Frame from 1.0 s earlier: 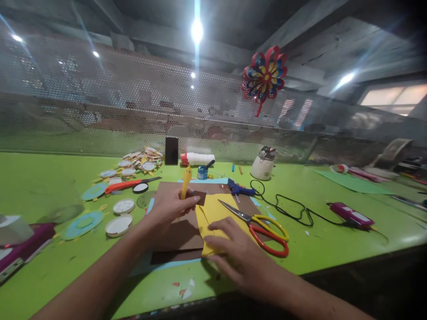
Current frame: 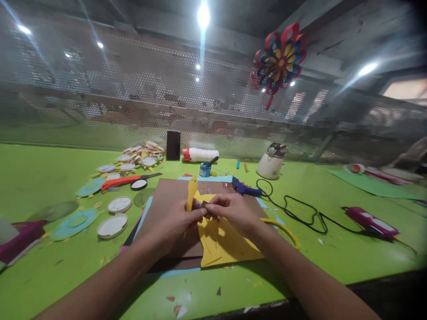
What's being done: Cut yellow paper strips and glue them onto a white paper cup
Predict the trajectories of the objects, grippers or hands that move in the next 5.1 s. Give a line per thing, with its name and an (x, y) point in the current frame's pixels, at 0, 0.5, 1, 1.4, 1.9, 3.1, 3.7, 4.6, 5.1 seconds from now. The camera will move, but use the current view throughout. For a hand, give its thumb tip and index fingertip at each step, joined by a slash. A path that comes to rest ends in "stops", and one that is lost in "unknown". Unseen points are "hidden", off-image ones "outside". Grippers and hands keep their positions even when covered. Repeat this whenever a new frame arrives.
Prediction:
yellow paper strip with a face: (191, 196) (189, 195) (182, 195) (185, 195) (178, 191) (182, 189) (184, 190) stops
small brown paper piece: (204, 207) (208, 208) (200, 203) (199, 205) (193, 198) (198, 198) (200, 200) stops
blue hot glue gun: (244, 188) (239, 189) (239, 188) (248, 179) (248, 168) (231, 193) stops
left hand: (211, 210)/(206, 215) (208, 209)/(205, 220) (201, 203)/(197, 210) (198, 205)/(195, 208) (193, 198)/(189, 203) (197, 197)/(197, 204) (199, 198)/(199, 204) stops
right hand: (205, 206)/(208, 213) (232, 185)/(232, 184) (241, 191)/(241, 186) (248, 183)/(248, 180) (248, 177)/(243, 181) (237, 205)/(242, 212) (237, 203)/(242, 211) (238, 204)/(239, 209) (238, 203)/(235, 204)

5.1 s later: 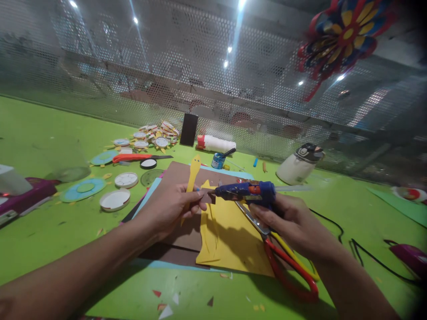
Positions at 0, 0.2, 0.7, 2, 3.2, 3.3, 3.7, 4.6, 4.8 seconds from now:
yellow paper strip with a face: (192, 180) (191, 179) (191, 178) (211, 199) (218, 222) stops
small brown paper piece: (208, 196) (207, 195) (208, 194) (221, 220) (213, 215) stops
blue hot glue gun: (248, 193) (248, 195) (252, 189) (271, 201) stops
left hand: (207, 193)/(208, 199) (206, 192)/(205, 198) (204, 192)/(203, 197) (222, 218)/(222, 227) (222, 211)/(219, 217) stops
right hand: (254, 208)/(248, 208) (254, 211)/(247, 210) (259, 204)/(253, 203) (208, 195)/(209, 201) (221, 202)/(222, 205) (221, 202)/(221, 204) stops

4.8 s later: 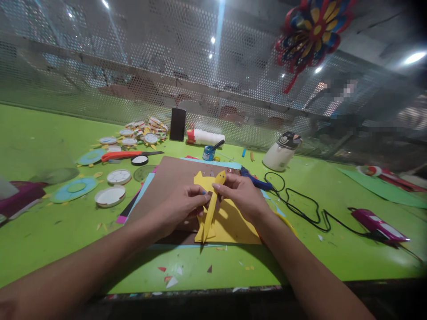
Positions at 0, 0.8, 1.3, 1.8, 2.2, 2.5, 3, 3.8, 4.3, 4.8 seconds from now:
yellow paper strip with a face: (212, 204) (212, 206) (212, 207) (210, 203) (209, 201) (210, 203) (211, 201) (207, 184) (208, 185) (211, 190)
small brown paper piece: (207, 198) (209, 196) (208, 197) (207, 195) (206, 194) (207, 193) (208, 193) (206, 179) (207, 182) (210, 185)
left hand: (215, 194)/(211, 202) (218, 202)/(210, 201) (219, 204)/(214, 202) (218, 201)/(208, 201) (218, 201)/(207, 198) (213, 199)/(210, 196) (211, 193)/(209, 200) (203, 180)/(203, 192) (202, 182)/(202, 192) (207, 185)/(211, 192)
right hand: (213, 186)/(211, 187) (213, 187)/(212, 188) (212, 187)/(211, 189) (220, 175)/(218, 188) (215, 184)/(215, 194) (216, 182)/(216, 193) (217, 181)/(218, 191) (207, 187)/(212, 200) (205, 191)/(212, 203) (217, 180)/(214, 189)

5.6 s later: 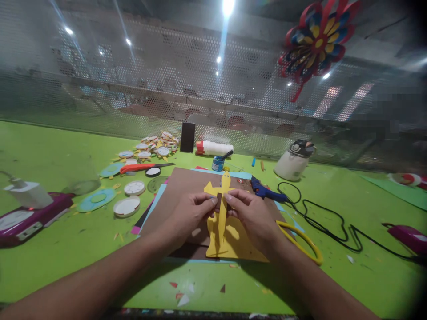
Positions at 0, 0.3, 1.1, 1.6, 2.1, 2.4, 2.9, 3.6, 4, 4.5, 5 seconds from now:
yellow paper strip with a face: (223, 205) (222, 207) (222, 195) (219, 204) (214, 205) (214, 206) (210, 206) (213, 201) (211, 200) stops
small brown paper piece: (220, 199) (219, 200) (216, 200) (214, 200) (212, 201) (217, 200) (212, 201) (213, 197) (212, 196) stops
larger white round cup base: (126, 207) (126, 207) (126, 207) (128, 207) (174, 191) (204, 191) (205, 192) (211, 194) (211, 195) (212, 196) (208, 193)
left hand: (223, 199)/(223, 211) (223, 199)/(220, 213) (201, 182)/(201, 191) (123, 207)/(114, 214) (163, 187)/(159, 187) (201, 182)/(196, 182) (204, 183)/(198, 183) (207, 186)/(200, 187) (207, 186)/(201, 186) (208, 188)/(209, 186) (206, 187)/(206, 183)
right hand: (224, 196)/(223, 202) (222, 198)/(222, 204) (221, 201)/(221, 208) (217, 210)/(221, 220) (214, 215)/(218, 226) (213, 211)/(219, 221) (209, 212)/(214, 222) (214, 205)/(217, 217) (213, 202)/(217, 218) (211, 203)/(216, 220) (207, 206)/(212, 226)

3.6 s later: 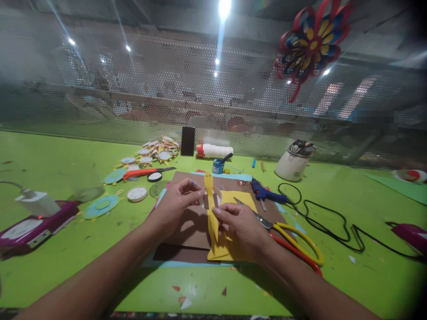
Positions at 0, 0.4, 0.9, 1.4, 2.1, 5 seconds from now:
yellow paper strip with a face: (212, 205) (210, 205) (210, 205) (208, 205) (208, 200) (134, 221)
larger white round cup base: (210, 198) (210, 199) (211, 200) (208, 197) (209, 193) (139, 219)
left hand: (206, 191)/(200, 192) (206, 191)/(201, 191) (207, 193)/(208, 190) (206, 192)/(205, 188) (205, 188)/(207, 185) (138, 215)/(136, 215)
right hand: (213, 209)/(216, 220) (212, 206)/(217, 222) (210, 207)/(216, 224) (206, 211)/(212, 230) (208, 211)/(211, 230) (215, 208)/(215, 215)

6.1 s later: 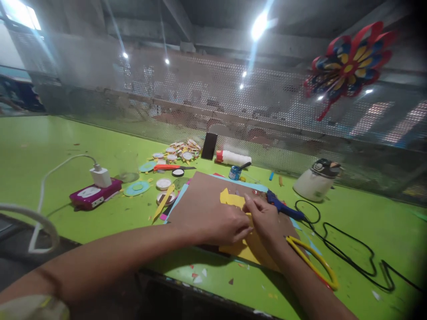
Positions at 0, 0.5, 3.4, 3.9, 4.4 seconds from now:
red and yellow scissors: (293, 246) (293, 246) (287, 238) (249, 248) (240, 242)
left hand: (251, 230)/(241, 235) (240, 229)/(235, 231) (219, 197)/(217, 196) stops
right hand: (246, 196)/(247, 212) (241, 200)/(239, 201) (290, 246)/(285, 234) (241, 261)/(251, 292) (231, 252)/(234, 268)

